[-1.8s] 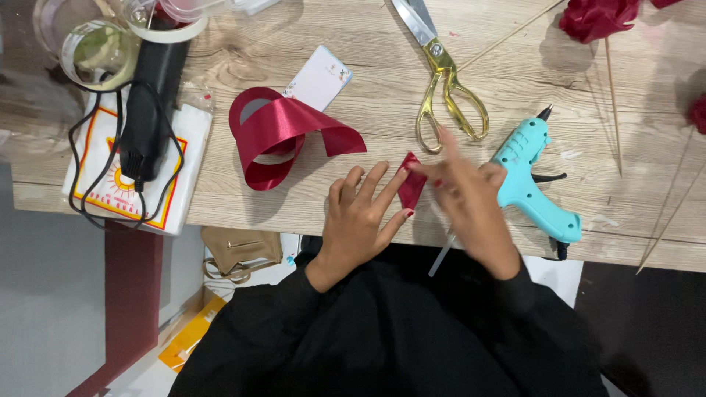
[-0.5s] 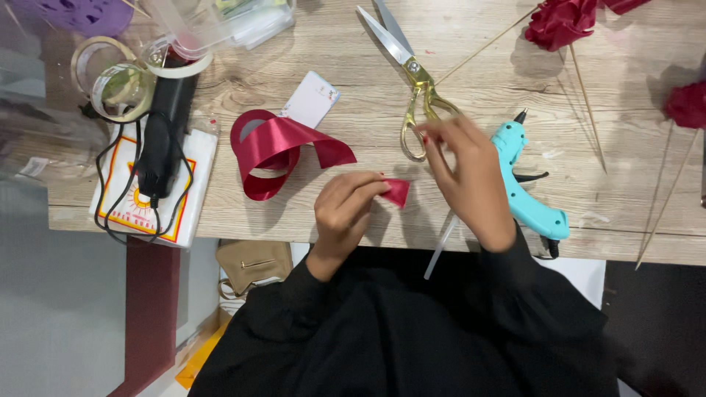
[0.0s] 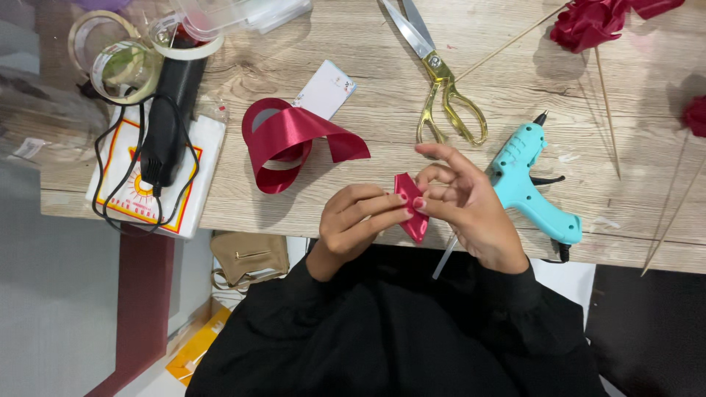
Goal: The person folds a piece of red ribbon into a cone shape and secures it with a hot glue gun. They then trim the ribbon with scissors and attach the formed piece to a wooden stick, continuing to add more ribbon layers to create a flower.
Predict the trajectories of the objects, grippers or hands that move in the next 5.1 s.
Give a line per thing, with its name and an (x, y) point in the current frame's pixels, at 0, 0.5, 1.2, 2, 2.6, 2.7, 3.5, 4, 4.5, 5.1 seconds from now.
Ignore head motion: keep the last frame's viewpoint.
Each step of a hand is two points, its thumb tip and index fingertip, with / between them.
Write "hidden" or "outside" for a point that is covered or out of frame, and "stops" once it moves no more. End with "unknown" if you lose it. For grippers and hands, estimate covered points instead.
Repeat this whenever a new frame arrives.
small folded red ribbon piece: (411, 208) (400, 182) (393, 171) (410, 180) (417, 193) (419, 191) (413, 199) (395, 192) (396, 193) (396, 198)
gold-handled scissors: (440, 73) (440, 73) (436, 81) (537, 162) (511, 162) (515, 162) (516, 156) (442, 207) (437, 209) (435, 213)
left hand: (390, 212)/(410, 214) (397, 199)/(399, 180) (391, 175)/(381, 152) (406, 187)/(383, 138) (418, 204)/(413, 164) (418, 203)/(411, 165) (411, 203)/(403, 180) (399, 202)/(379, 166) (400, 201)/(369, 156) (400, 206)/(360, 154)
right hand: (414, 205)/(418, 149) (454, 152)/(468, 125) (433, 141)/(457, 122) (423, 192)/(481, 183) (416, 199)/(465, 192) (416, 200)/(468, 187) (421, 212)/(471, 193) (427, 314)/(453, 224) (420, 313)/(448, 224) (424, 300)/(459, 230)

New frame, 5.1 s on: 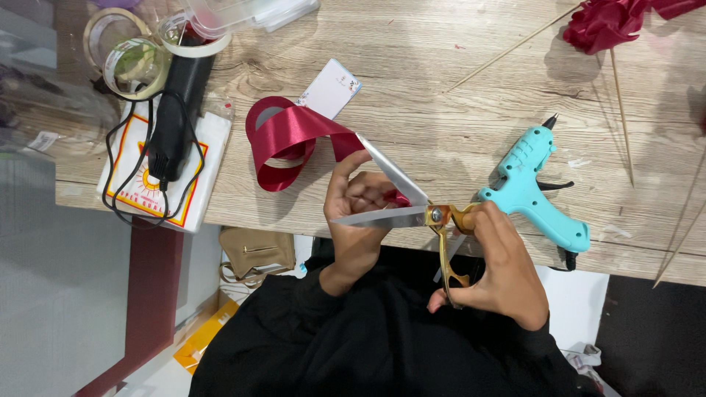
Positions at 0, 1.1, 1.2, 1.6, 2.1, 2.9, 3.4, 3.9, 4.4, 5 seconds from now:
small folded red ribbon piece: (398, 200) (390, 204) (390, 205) (402, 225) (402, 205) (421, 204) (443, 213) (475, 218) (549, 217) (545, 190)
gold-handled scissors: (438, 216) (434, 219) (434, 220) (437, 218) (471, 137) (449, 97) stops
left hand: (402, 208)/(364, 154) (399, 206)/(390, 193) (397, 208)/(389, 197) (394, 205)/(387, 196) (408, 206)/(394, 174) (424, 195)/(431, 177) (443, 206)/(449, 192) (469, 212)/(478, 197) (525, 204)/(553, 165) (526, 179)/(546, 161)
right hand: (424, 303)/(462, 234) (419, 281)/(459, 241) (420, 281)/(460, 242) (430, 274)/(461, 241) (440, 201)/(473, 189) (460, 152)/(470, 135) (452, 209)/(458, 203) (488, 217)/(498, 211) (639, 175)/(637, 168) outside

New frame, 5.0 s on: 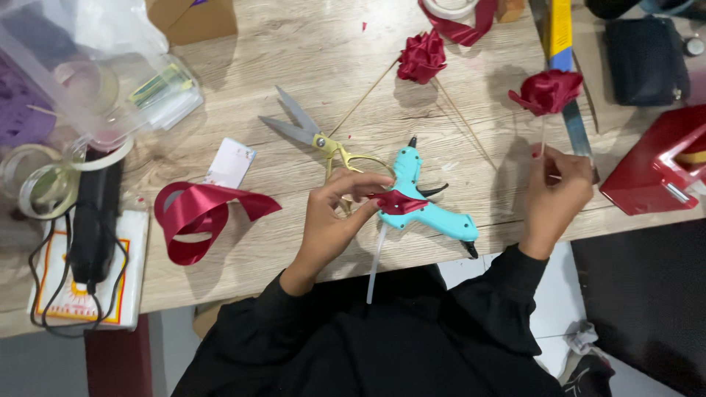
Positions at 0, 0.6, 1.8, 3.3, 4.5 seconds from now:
small folded red ribbon piece: (398, 203) (346, 224) (310, 229) (262, 202) (332, 211)
red ribbon rose on a wooden stick: (548, 95) (591, 177) (397, 156) (264, 167) (329, 193)
left hand: (384, 198)/(388, 181) (320, 221)/(329, 231) (294, 227)/(288, 242) (258, 207)/(188, 135) (320, 215)/(326, 175)
right hand: (540, 153)/(541, 147) (458, 196)/(465, 190) (372, 229)/(357, 214) (360, 275)/(355, 267) (326, 215)/(331, 185)

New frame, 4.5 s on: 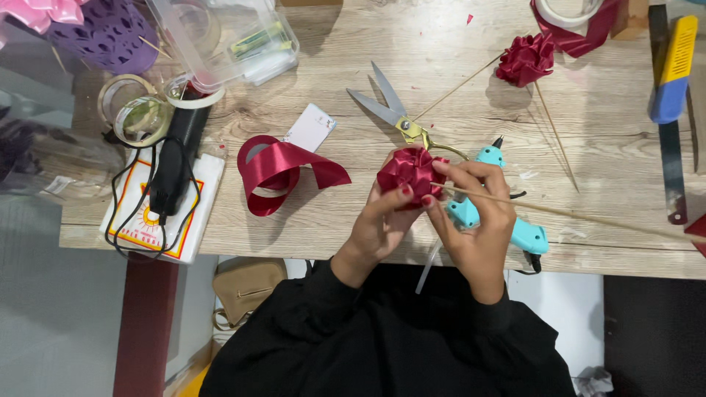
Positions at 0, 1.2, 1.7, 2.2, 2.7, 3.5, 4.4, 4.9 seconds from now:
small folded red ribbon piece: (426, 190) (406, 210) (382, 205) (380, 204) (377, 210) (375, 214) (376, 201) hidden
turquoise hot glue gun: (485, 207) (485, 207) (485, 207) (477, 193) (562, 196) (451, 216) (492, 215) (414, 201)
red ribbon rose on a wooden stick: (409, 175) (404, 192) (371, 192) (370, 187) stops
left hand: (412, 191)/(420, 155) (409, 224)/(400, 169) (364, 215)/(373, 198) (360, 212)/(370, 199) (350, 213)/(364, 207) (353, 209)/(365, 209) (356, 209)/(368, 198) (359, 206)/(371, 190)
right hand: (422, 192)/(436, 163) (414, 224)/(412, 212) (430, 177)/(425, 146) (475, 231)/(507, 182) (539, 218)/(539, 219) (449, 231)/(447, 238) (480, 234)/(477, 223) (380, 205)/(381, 195)

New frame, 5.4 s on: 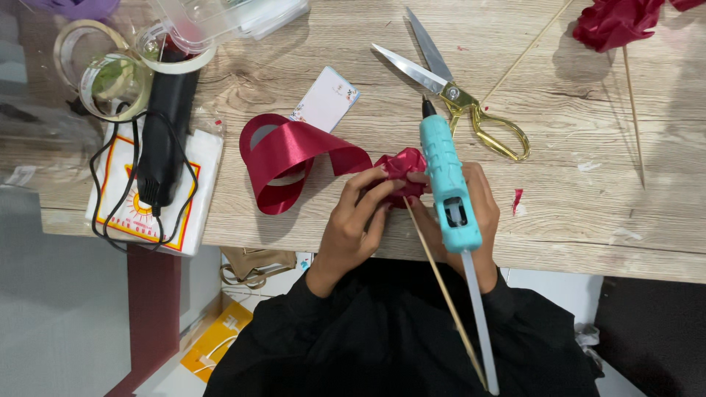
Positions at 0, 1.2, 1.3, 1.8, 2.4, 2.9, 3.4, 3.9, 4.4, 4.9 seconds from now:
turquoise hot glue gun: (450, 187) (557, 196) (554, 204) (486, 224) (480, 217) (557, 213) (569, 149) (568, 158) stops
red ribbon rose on a wooden stick: (402, 174) (400, 172) (400, 170) (400, 164) stops
left hand: (386, 202)/(397, 182) (382, 198)/(400, 161) (390, 195)/(397, 153) (400, 181)/(394, 139) (402, 179)/(395, 139) (396, 179)/(397, 147) (389, 174)/(402, 162) (395, 178)/(404, 170) (402, 179)/(400, 156) (401, 183)/(397, 174)
right hand: (410, 190)/(432, 181) (502, 209)/(509, 197) (509, 217)/(509, 208) (455, 232)/(457, 225) (447, 221)/(456, 234) (532, 249)/(536, 214) (555, 185)/(591, 149) (418, 172)/(422, 152) (404, 176)/(413, 152) (415, 175)/(427, 162)

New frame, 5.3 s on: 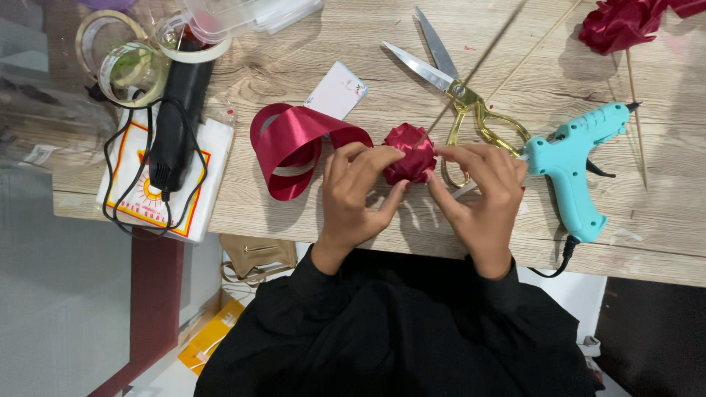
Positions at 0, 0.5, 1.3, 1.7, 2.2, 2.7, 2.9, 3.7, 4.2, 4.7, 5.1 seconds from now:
turquoise hot glue gun: (570, 156) (570, 156) (570, 156) (570, 156) (570, 156) (570, 156) (570, 156) (570, 156) (570, 156) (570, 156) (586, 153)
red ribbon rose on a wooden stick: (409, 154) (409, 155) (414, 157) (414, 146) (452, 115) (429, 141) (446, 149) (466, 141) (406, 158) (393, 158) (396, 161)
left hand: (406, 179)/(404, 158) (383, 178)/(398, 152) (408, 175)/(409, 155) (394, 176)/(389, 153) (437, 168)/(453, 153) (459, 188)/(455, 158) (451, 212)/(451, 185) (462, 191)/(388, 114) (410, 180)/(404, 154) (390, 175)/(380, 159) (402, 187)/(394, 155)
right hand: (424, 168)/(437, 149) (410, 174)/(424, 146) (425, 163)/(438, 132) (448, 158)/(429, 155) (429, 194)/(437, 182) (435, 196)/(449, 202) (434, 211)/(456, 216) (448, 214)/(483, 219) (402, 217)/(417, 196) (551, 201)/(607, 178) (564, 192)/(607, 159)

